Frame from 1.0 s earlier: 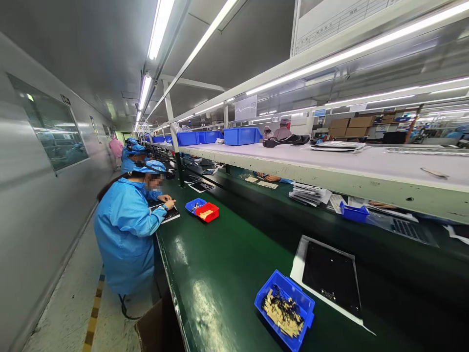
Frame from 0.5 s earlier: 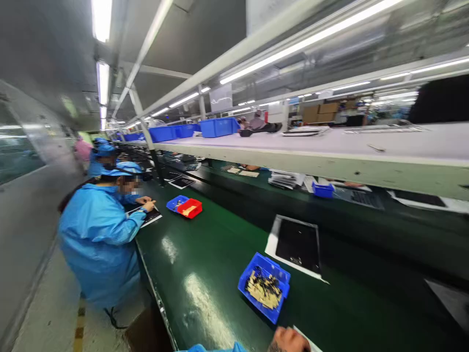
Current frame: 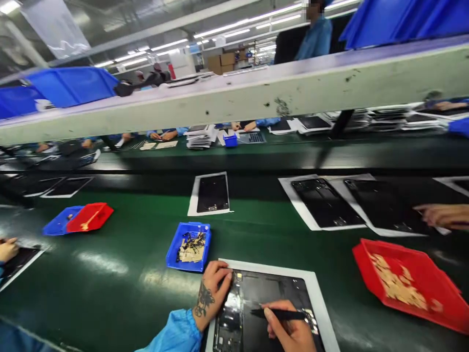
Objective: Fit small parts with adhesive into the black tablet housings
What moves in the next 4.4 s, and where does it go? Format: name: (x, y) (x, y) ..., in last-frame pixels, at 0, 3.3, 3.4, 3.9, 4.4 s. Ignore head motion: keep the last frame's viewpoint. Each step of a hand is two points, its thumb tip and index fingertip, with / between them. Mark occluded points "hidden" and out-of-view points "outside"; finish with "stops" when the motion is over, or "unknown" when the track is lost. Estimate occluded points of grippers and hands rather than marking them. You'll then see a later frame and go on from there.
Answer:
black tablet housing on white sheet: (264, 313) (272, 227) (270, 210) (262, 196) (225, 196)
black tablet housing on white sheet: (325, 202) (350, 194) (354, 193) (327, 194) (349, 279)
left hand: (230, 274)/(234, 272) (262, 206)/(262, 212) (258, 191)/(260, 195) (251, 175)/(248, 168) (236, 202)/(256, 206)
right hand: (267, 310)/(264, 313) (365, 187)/(373, 189) (370, 187)/(378, 189) (373, 193)/(359, 186) (401, 245)/(372, 242)

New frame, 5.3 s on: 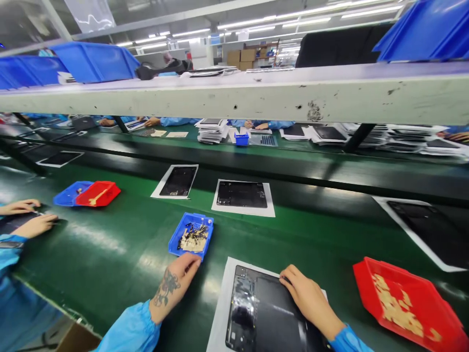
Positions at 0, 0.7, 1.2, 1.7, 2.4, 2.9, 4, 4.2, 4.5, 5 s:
black tweezers: hidden hidden hidden hidden hidden hidden hidden (284, 285) (314, 325) (390, 339)
small adhesive-backed flex part: hidden hidden hidden hidden hidden hidden hidden (206, 234) (276, 302) (346, 311)
left hand: (198, 261)/(201, 262) (199, 247)/(198, 247) (198, 240)/(197, 244) (200, 242)/(199, 244) (192, 244)/(191, 246) (193, 230)/(191, 233) (192, 236)/(190, 242) (208, 245)/(209, 247) (267, 291)/(277, 287) (348, 308)/(338, 297)
right hand: (284, 278)/(281, 283) (279, 284)/(277, 291) (279, 284)/(276, 289) (278, 285)/(276, 289) (279, 285)/(276, 289) (279, 284)/(276, 289) (279, 284)/(276, 289) (282, 284)/(276, 282) (299, 311)/(284, 325) (354, 318)/(356, 335)

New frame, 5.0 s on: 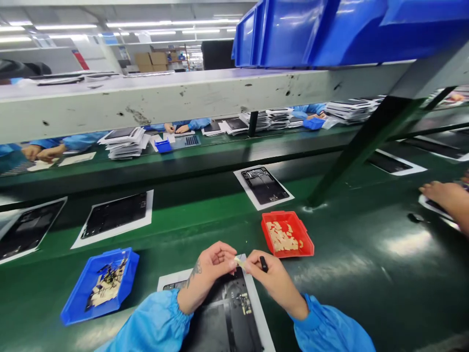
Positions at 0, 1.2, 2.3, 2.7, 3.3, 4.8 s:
black tweezers: (263, 263) (307, 237) (303, 241) (303, 239) (299, 239) (211, 267)
small adhesive-backed flex part: (239, 261) (279, 228) (283, 227) (283, 230) (262, 231) (182, 258)
left hand: (236, 259)/(235, 253) (276, 226)/(273, 230) (283, 227)/(284, 231) (285, 230)/(287, 235) (261, 227)/(260, 223) (181, 254)/(191, 248)
right hand: (243, 263)/(248, 274) (296, 229)/(293, 234) (290, 233)/(286, 232) (287, 233)/(280, 235) (292, 232)/(289, 236) (200, 268)/(194, 261)

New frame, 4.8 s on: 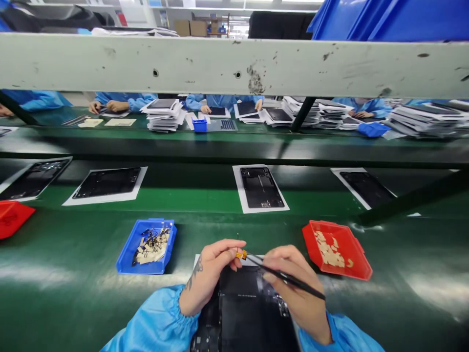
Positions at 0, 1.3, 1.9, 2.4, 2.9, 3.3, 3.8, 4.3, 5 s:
black tweezers: (286, 277) (315, 295) (236, 251) (239, 249) (232, 249) (231, 253) (232, 254) (231, 256) (228, 257)
small adhesive-backed flex part: (242, 254) (262, 278) (221, 267) (223, 261) (216, 268) (215, 268) (215, 269) (212, 270) (211, 270)
left hand: (238, 248)/(246, 244) (222, 274)/(250, 250) (215, 269)/(213, 269) (213, 270)/(215, 272) (204, 277)/(211, 271) (208, 279)/(215, 272) (209, 283)/(216, 277) (206, 286)/(214, 279) (204, 286)/(211, 280)
right hand: (267, 271)/(265, 264) (309, 294)/(308, 288) (231, 247)/(235, 250) (235, 245)/(237, 248) (225, 249)/(229, 247) (223, 254)/(227, 252) (224, 257)/(227, 255) (222, 258)/(223, 258) (219, 259)/(219, 260)

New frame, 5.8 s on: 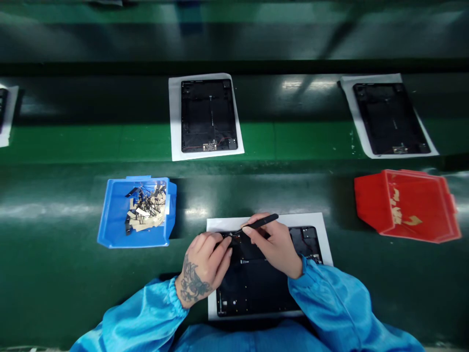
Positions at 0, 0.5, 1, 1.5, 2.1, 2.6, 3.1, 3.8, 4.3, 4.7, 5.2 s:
black tweezers: (259, 224) (260, 224) (269, 221) (270, 223) (270, 222) (270, 224) (270, 225) (276, 227) (272, 229) (264, 238) (262, 242)
left hand: (227, 251)/(233, 238) (229, 249)/(232, 235) (231, 248)/(234, 234) (230, 249)/(233, 235) (231, 249)/(234, 235) (232, 250)/(234, 235) (235, 252)/(239, 235) (241, 252)/(245, 232) (238, 252)/(246, 236) (237, 253)/(245, 239) (234, 248)/(242, 241)
right hand: (245, 226)/(246, 225) (246, 227)/(247, 226) (257, 222)/(259, 222) (256, 224)/(258, 224) (257, 223)/(259, 222) (257, 224)/(259, 223) (258, 226)/(258, 226) (263, 225)/(265, 225) (260, 229)/(260, 227) (253, 238)/(253, 236) (250, 244)/(250, 242)

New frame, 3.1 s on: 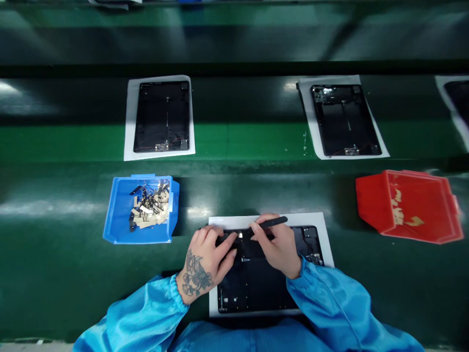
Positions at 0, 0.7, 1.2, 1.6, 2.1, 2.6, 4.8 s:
black tablet housing on white sheet: (268, 271) (268, 271) (268, 271) (268, 271) (268, 271) (268, 271) (274, 216)
black tablet housing on white sheet: (345, 120) (345, 120) (345, 120) (345, 120) (345, 120) (345, 120) (350, 103)
black tweezers: (267, 224) (272, 226) (269, 228) (260, 237) (258, 240) (269, 225) hidden
left hand: (232, 250)/(236, 233) (238, 250)/(242, 231) (235, 250)/(243, 235) (234, 251)/(242, 237) (231, 246)/(238, 239) (229, 246)/(235, 233) (258, 174)/(265, 175)
right hand: (254, 224)/(255, 224) (260, 224)/(261, 223) (257, 228)/(256, 226) (249, 237)/(249, 234) (246, 243)/(245, 240) (257, 225)/(259, 224) (393, 85)/(398, 88)

